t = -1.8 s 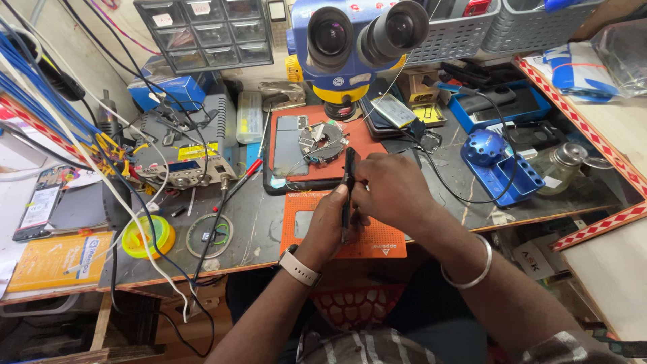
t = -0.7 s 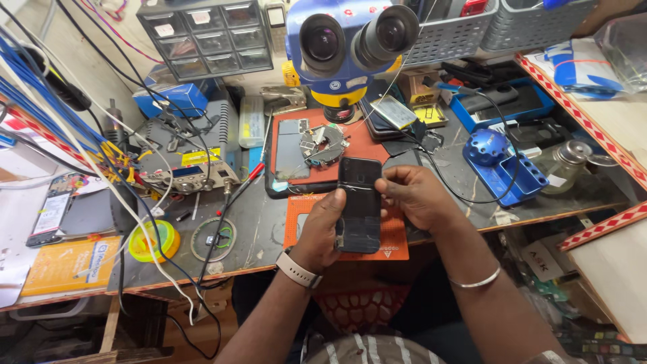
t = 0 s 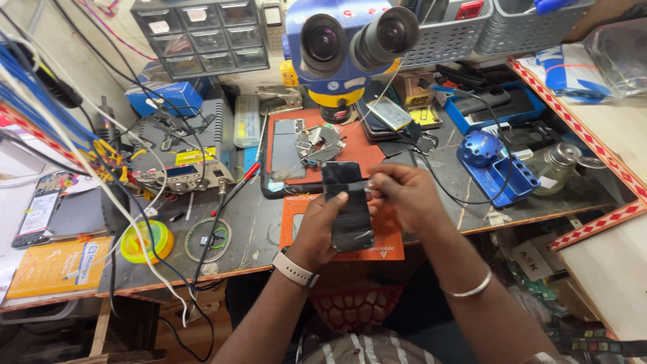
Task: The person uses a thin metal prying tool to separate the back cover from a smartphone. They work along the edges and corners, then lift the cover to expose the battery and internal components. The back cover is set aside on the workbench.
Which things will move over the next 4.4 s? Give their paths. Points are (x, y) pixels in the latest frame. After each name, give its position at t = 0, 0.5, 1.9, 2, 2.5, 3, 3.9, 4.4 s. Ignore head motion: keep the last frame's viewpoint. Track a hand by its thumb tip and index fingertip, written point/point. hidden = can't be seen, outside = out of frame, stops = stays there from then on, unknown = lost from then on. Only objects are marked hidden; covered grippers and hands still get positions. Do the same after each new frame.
dark blue smartphone: (347, 206) (334, 200) (333, 198) (334, 197) (342, 198) (341, 201) (340, 205) (334, 204)
clear tape strip: (360, 189) (418, 163) hidden hidden hidden hidden hidden hidden
left hand: (345, 197)/(361, 192) (318, 183)/(340, 190) (318, 184)/(341, 183) (321, 184)/(339, 182) (341, 190)/(343, 186) (340, 190)/(343, 190) (325, 183)/(344, 176) (312, 180)/(362, 191)
right hand: (378, 176)/(370, 171) (426, 160)/(420, 157) (337, 248)/(345, 213) (344, 242)/(347, 214) (366, 240)/(367, 223) (357, 227)/(359, 219) (362, 227)/(355, 209) (340, 228)/(338, 212)

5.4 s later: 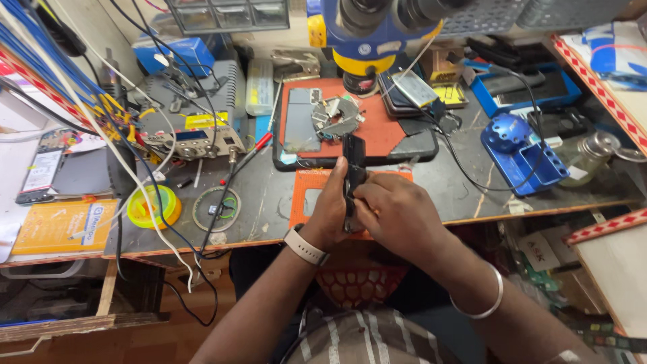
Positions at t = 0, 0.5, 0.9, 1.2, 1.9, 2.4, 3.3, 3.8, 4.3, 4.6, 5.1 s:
dark blue smartphone: (353, 182) (354, 167) (355, 186) (352, 181) (348, 179) (346, 180) (348, 182) (334, 180) stops
left hand: (338, 161)/(369, 183) (342, 157)/(375, 171) (344, 159)/(375, 177) (338, 162)/(369, 178) (336, 153)/(365, 178) (325, 155)/(365, 178) (328, 158)/(372, 172) (304, 160)/(344, 151) (308, 166)/(339, 146) (309, 165)/(339, 144) (309, 167)/(347, 164)
right hand: (357, 204)/(359, 196) (357, 202)/(364, 199) (363, 211)/(371, 203) (361, 206)/(365, 181) (352, 208)/(358, 184) (343, 232)/(358, 188) (344, 240)/(357, 207) (342, 228)/(362, 192) (341, 222)/(355, 193) (346, 216)/(358, 190) (340, 226)/(355, 187)

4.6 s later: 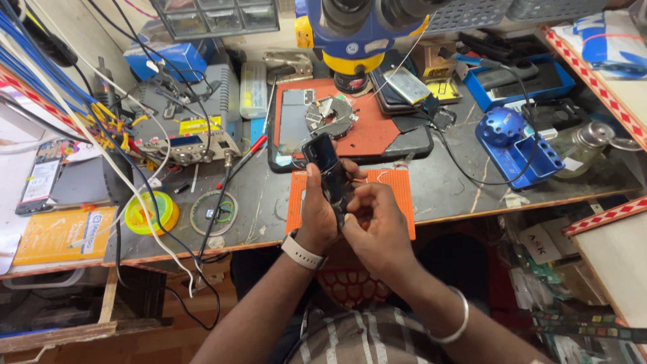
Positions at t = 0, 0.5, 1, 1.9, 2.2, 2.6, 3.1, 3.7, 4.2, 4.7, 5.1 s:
dark blue smartphone: (330, 178) (328, 177) (329, 175) (336, 180) (336, 179) (337, 180) (338, 182) (349, 181) (339, 183) (346, 187) (351, 197)
clear tape strip: hidden hidden hidden (343, 198) (344, 196) (345, 196) (372, 183) (374, 175) (387, 186) (399, 197) (380, 210)
left hand: (305, 165)/(335, 144) (305, 168)/(344, 163) (307, 165)/(346, 159) (304, 159)/(355, 156) (304, 158)/(359, 161) (309, 158)/(361, 163) (298, 157)/(359, 161) (323, 154)/(333, 148) (340, 167)/(368, 164) (320, 163)/(349, 158) (316, 157)/(339, 159)
right hand: (344, 215)/(356, 189) (338, 226)/(351, 186) (338, 226)/(349, 188) (355, 193)/(358, 187) (355, 187)/(357, 184) (357, 197)/(358, 188) (379, 175)/(385, 178) (381, 177)/(372, 181) (360, 188)/(357, 187) (421, 172)/(414, 176) (401, 177)/(386, 189)

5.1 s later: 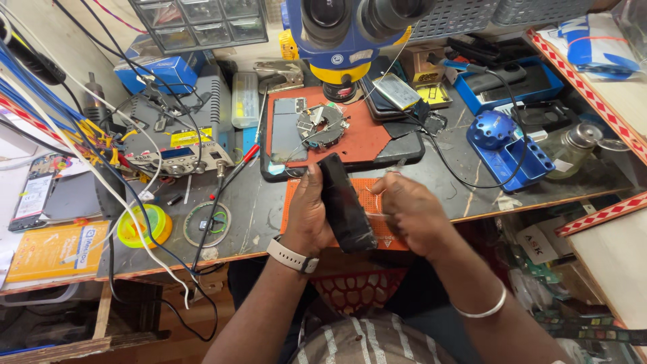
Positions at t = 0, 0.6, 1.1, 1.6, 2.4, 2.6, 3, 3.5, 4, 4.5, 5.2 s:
dark blue smartphone: (346, 203) (333, 195) (333, 197) (334, 195) (342, 201) (352, 197) (348, 193) (331, 197) (321, 199) stops
clear tape strip: (375, 215) (345, 210) (370, 200) (380, 189) (366, 196) (380, 185) hidden hidden hidden hidden hidden
left hand: (310, 164)/(333, 166) (314, 170)/(342, 167) (311, 170)/(356, 167) (303, 167)/(320, 163) (325, 182)/(351, 173) (338, 182)/(345, 171) (338, 176)/(342, 161) (318, 168)/(335, 161) (299, 164)/(338, 167) (304, 165)/(338, 167) (294, 170)/(322, 168)
right hand: (394, 182)/(380, 194) (352, 204)/(346, 213) (385, 197)/(381, 200) (400, 178)/(385, 190) (388, 186)/(380, 201) (402, 171)/(391, 190) (448, 154)/(437, 167) (365, 236)/(361, 228) (413, 153)/(400, 161) (433, 137)/(430, 146) (424, 149)/(426, 147)

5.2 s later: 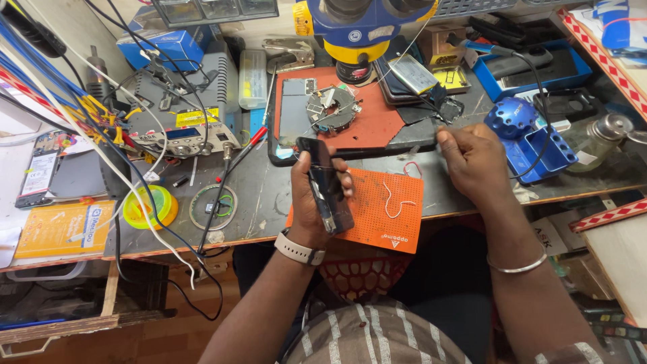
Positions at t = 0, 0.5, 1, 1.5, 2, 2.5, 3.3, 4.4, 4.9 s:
dark blue smartphone: (326, 185) (329, 181) (343, 175) (356, 163) (359, 165) (357, 162) (335, 153) (341, 154) (349, 159)
small orange perforated mat: (359, 207) (359, 207) (356, 193) stops
left hand: (302, 154)/(330, 153) (297, 155)/(329, 147) (307, 147)/(353, 145) (347, 131)/(376, 145) (356, 141)/(364, 118) (369, 150)/(350, 108) (316, 124)/(349, 125) (316, 124)/(361, 132) (326, 124)/(373, 140)
right hand: (437, 136)/(439, 135) (439, 153)/(446, 128) (414, 214)/(410, 198) (371, 174)/(374, 157) (366, 187)/(373, 170) (362, 200)/(369, 189) (409, 166)/(414, 156) (365, 176)/(359, 161) (343, 215)/(344, 189)

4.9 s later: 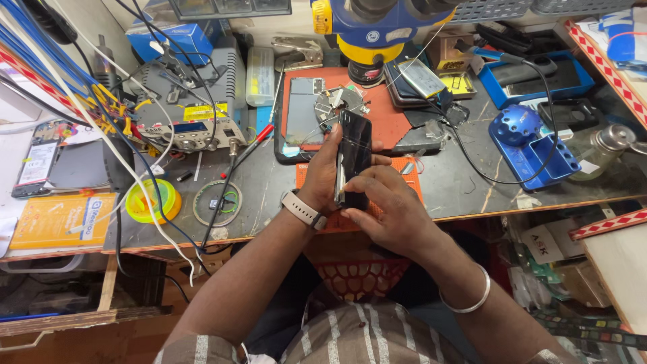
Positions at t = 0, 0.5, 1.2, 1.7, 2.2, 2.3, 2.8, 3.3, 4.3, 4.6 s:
clear tape strip: hidden hidden hidden hidden hidden hidden (349, 190) (350, 193) (351, 198) (382, 195)
left hand: (331, 124)/(377, 142) (331, 126)/(371, 139) (342, 126)/(379, 147) (341, 123)/(375, 141) (335, 124)/(369, 134) (337, 124)/(375, 138) (341, 124)/(378, 143) (342, 124)/(371, 140) (334, 125)/(369, 136) (314, 117)/(361, 121)
right hand: (347, 215)/(349, 190) (347, 217)/(351, 195) (355, 197)/(353, 185) (351, 197)/(356, 196) (357, 198)/(361, 193) (354, 207)/(361, 186) (355, 196)/(354, 185) (352, 189)/(356, 191) (366, 200)/(358, 197) (405, 202)/(405, 198)

